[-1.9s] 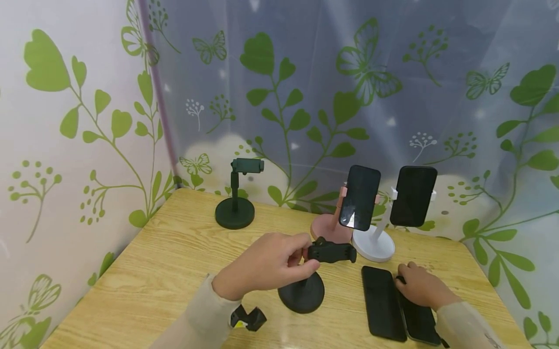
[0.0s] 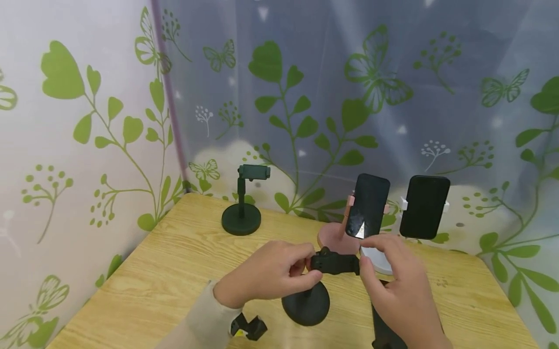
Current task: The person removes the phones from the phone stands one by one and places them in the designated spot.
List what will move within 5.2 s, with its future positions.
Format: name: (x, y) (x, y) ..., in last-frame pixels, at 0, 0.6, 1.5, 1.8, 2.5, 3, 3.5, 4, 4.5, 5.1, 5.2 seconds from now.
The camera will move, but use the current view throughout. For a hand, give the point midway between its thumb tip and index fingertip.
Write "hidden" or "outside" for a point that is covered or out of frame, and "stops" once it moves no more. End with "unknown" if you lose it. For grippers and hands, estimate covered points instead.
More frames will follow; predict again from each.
black phone stand: (312, 286) (313, 285) (315, 286) (315, 285) (315, 286) (315, 285) (315, 285) (317, 284) (318, 285) (319, 275) (320, 273)
left hand: (311, 267) (311, 267) (317, 268) (318, 266) (318, 266) (318, 267) (319, 267) (325, 264) (325, 266) (322, 248) (320, 243)
right hand: (356, 245) (351, 251) (353, 251) (354, 250) (350, 254) (347, 255) (350, 251) (358, 248) (357, 249) (367, 245) (373, 243)

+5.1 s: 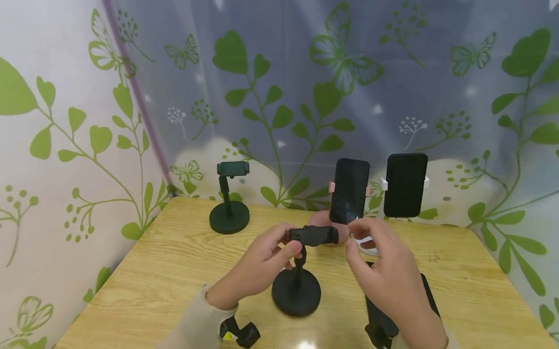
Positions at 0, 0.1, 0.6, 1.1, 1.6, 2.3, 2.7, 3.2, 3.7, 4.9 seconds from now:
black phone stand: (300, 267) (300, 264) (291, 245) (289, 215) (286, 211) (285, 211) (283, 207) stops
left hand: (301, 239) (298, 235) (289, 212) (283, 190) (278, 182) (274, 184) (266, 184) (288, 223) (291, 231) (296, 239)
right hand: (345, 232) (350, 229) (359, 228) (366, 227) (363, 228) (353, 234) (350, 234) (342, 234) (336, 235) (332, 237)

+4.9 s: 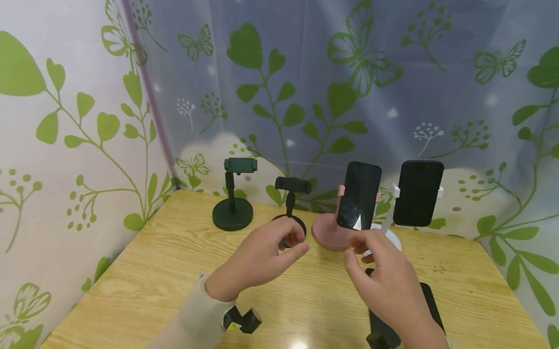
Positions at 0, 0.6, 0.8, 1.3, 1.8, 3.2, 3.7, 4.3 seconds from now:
left hand: (304, 242) (305, 243) (305, 243) (305, 244) (304, 244) (299, 227) stops
right hand: (342, 241) (340, 242) (340, 242) (339, 242) (337, 243) (370, 195) (368, 195) (359, 198)

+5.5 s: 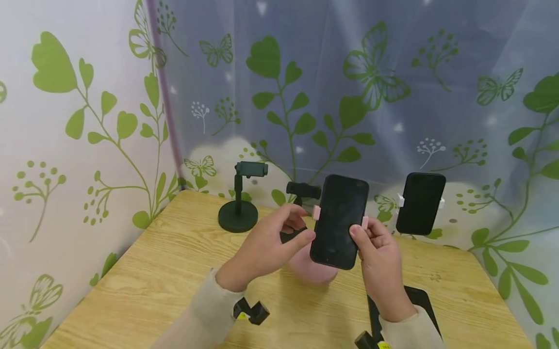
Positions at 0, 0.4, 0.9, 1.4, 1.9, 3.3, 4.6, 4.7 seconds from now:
pink phone stand: (311, 266) (290, 285) (286, 294) (283, 297) (283, 295) (283, 287) (289, 283) (289, 283)
black smartphone: (339, 222) (319, 243) (315, 261) (318, 271) (319, 270) (318, 262) (325, 255) (326, 255)
left hand: (310, 222) (305, 234) (307, 247) (311, 257) (300, 262) (299, 252) (307, 250) (307, 250)
right hand: (349, 223) (331, 241) (327, 258) (328, 260) (336, 237) (334, 261) (334, 252) (334, 252)

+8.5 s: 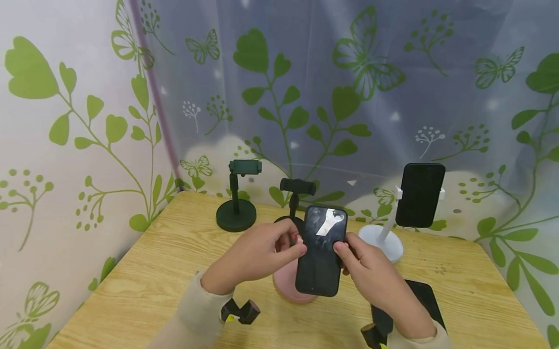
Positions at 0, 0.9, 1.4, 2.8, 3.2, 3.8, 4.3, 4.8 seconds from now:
right hand: (332, 245) (332, 246) (332, 245) (345, 231) stops

